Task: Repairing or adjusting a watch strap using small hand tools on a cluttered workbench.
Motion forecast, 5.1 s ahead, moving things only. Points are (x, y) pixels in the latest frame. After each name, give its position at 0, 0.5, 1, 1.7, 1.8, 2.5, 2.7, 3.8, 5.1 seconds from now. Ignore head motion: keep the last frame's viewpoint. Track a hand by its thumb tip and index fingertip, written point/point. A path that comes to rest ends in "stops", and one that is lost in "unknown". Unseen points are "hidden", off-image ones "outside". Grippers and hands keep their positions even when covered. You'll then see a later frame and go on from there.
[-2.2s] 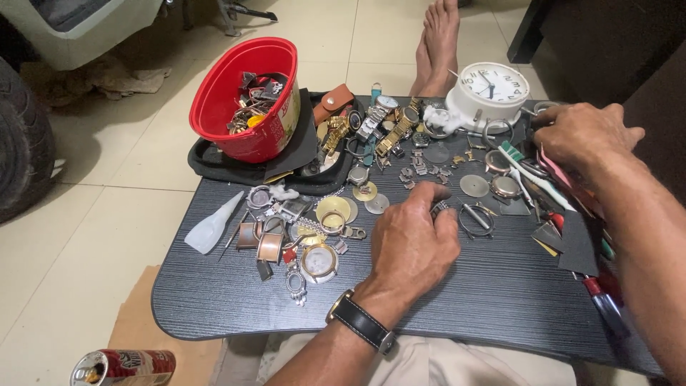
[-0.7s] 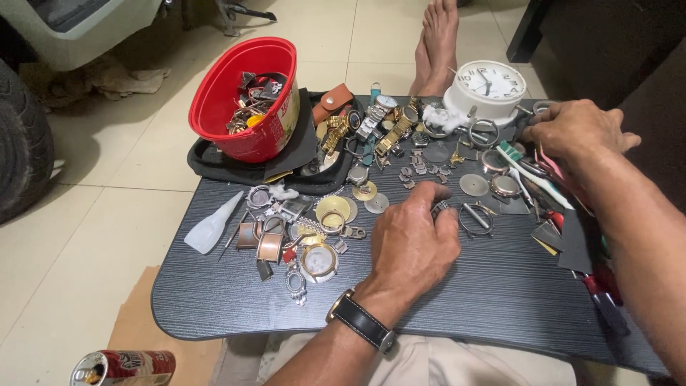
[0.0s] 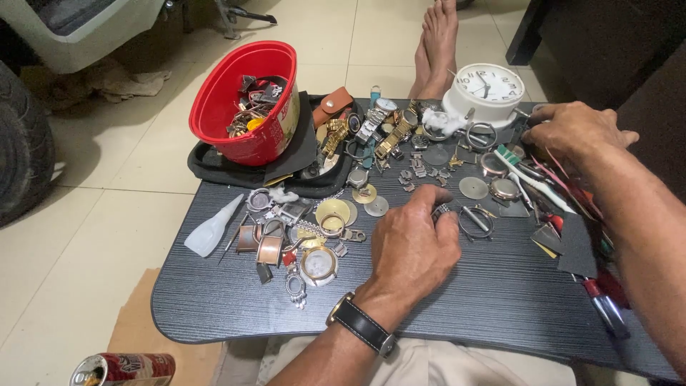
left hand: (445, 216)/(445, 198) (447, 216)/(447, 198) (448, 216)/(447, 204) (443, 213)/(445, 198) (441, 212)/(441, 184) (432, 209)/(424, 179) (433, 209)/(435, 190) (441, 211)/(440, 207) (441, 209)/(441, 213)
right hand: (527, 134)/(540, 122) (526, 134)/(543, 133) (546, 117)/(555, 120) (630, 110)/(632, 103) (632, 107)/(632, 96) (469, 209)/(472, 193) (467, 207)/(468, 188) (465, 209)/(464, 193) (463, 208)/(464, 192)

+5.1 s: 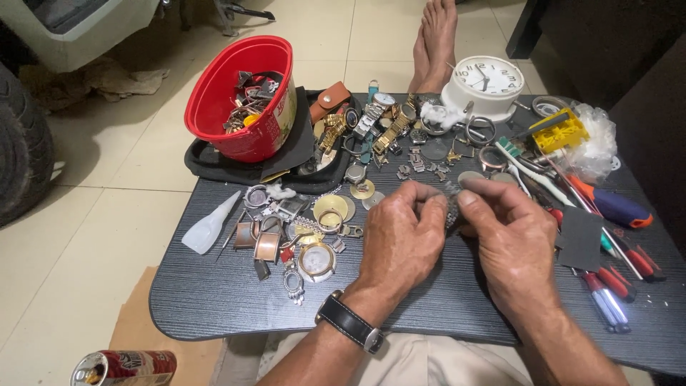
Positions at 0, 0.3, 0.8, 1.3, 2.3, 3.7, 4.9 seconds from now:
silver metal link watch strap: (450, 207) (447, 207) (439, 212) (423, 201) (427, 204) (432, 209) (435, 208)
left hand: (439, 203)/(439, 207) (437, 203)/(438, 206) (418, 196)/(428, 197) (403, 188)/(408, 187) (415, 189)/(416, 193) (413, 190)/(423, 197) (421, 195)/(423, 204)
right hand: (461, 202)/(462, 185) (459, 209)/(455, 192) (456, 200)/(446, 187) (438, 190)/(439, 184) (453, 208)/(454, 216) (453, 214)/(459, 181) (457, 219)/(463, 184)

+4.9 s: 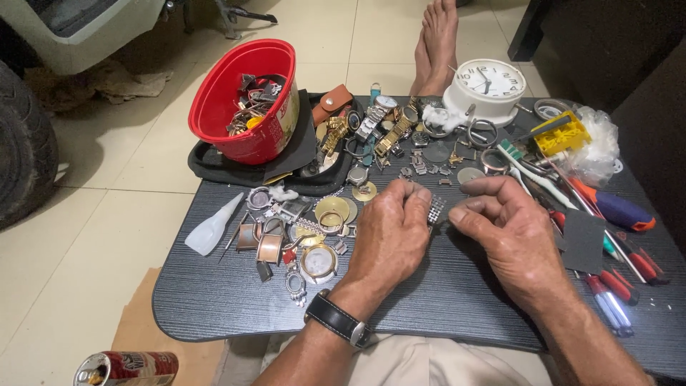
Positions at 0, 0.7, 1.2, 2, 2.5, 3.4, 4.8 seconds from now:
right hand: (459, 221)/(465, 186) (453, 221)/(464, 194) (460, 217)/(468, 192) (458, 221)/(476, 190) (462, 211)/(450, 200) (452, 215)/(445, 227) (453, 230)/(462, 205)

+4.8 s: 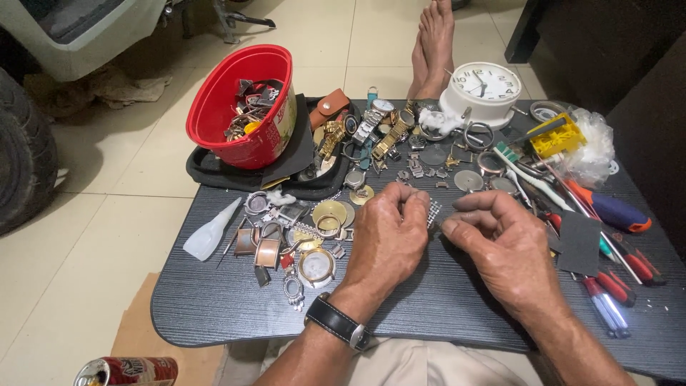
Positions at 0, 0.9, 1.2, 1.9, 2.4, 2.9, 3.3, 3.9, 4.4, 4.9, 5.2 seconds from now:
right hand: (450, 233)/(459, 208) (453, 234)/(460, 209) (452, 231)/(460, 208) (459, 227)/(461, 209) (453, 228)/(455, 215) (458, 220)/(458, 202) (445, 228)/(446, 217) (447, 225)/(443, 222) stops

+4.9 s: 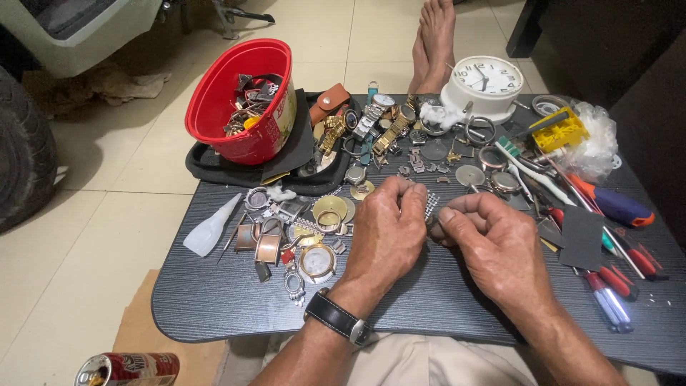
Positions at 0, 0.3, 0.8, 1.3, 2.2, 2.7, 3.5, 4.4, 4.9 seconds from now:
right hand: (446, 219)/(443, 216) (446, 220)/(444, 217) (446, 221)/(443, 217) (444, 219)/(443, 214) (464, 209)/(465, 197) (434, 222)/(433, 220) (444, 212)/(442, 214) (443, 218)/(444, 216) (442, 218)/(441, 215)

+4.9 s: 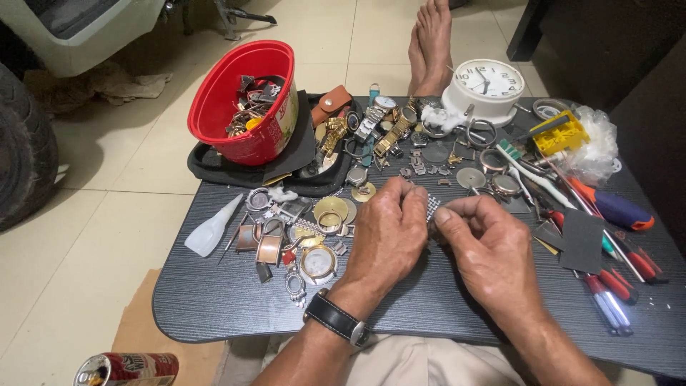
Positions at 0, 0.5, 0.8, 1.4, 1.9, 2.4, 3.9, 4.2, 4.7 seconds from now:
silver metal link watch strap: (432, 208) (433, 210) (434, 213) (446, 211) (439, 209) (434, 209) (429, 206) stops
pink tweezers: hidden hidden hidden hidden hidden hidden (582, 162) (577, 168) (569, 177)
left hand: (419, 195)/(422, 211) (425, 196)/(427, 213) (424, 194)/(426, 219) (445, 218)/(450, 219) (434, 216)/(434, 208) (425, 220)/(423, 215) (430, 214)/(426, 211) stops
right hand: (443, 220)/(442, 217) (444, 220)/(439, 221) (449, 220)/(440, 210) (464, 211)/(450, 209) (523, 194)/(529, 192) (557, 175)/(586, 157) (587, 159)/(612, 169) (572, 180)/(584, 189) (579, 199)/(593, 185)

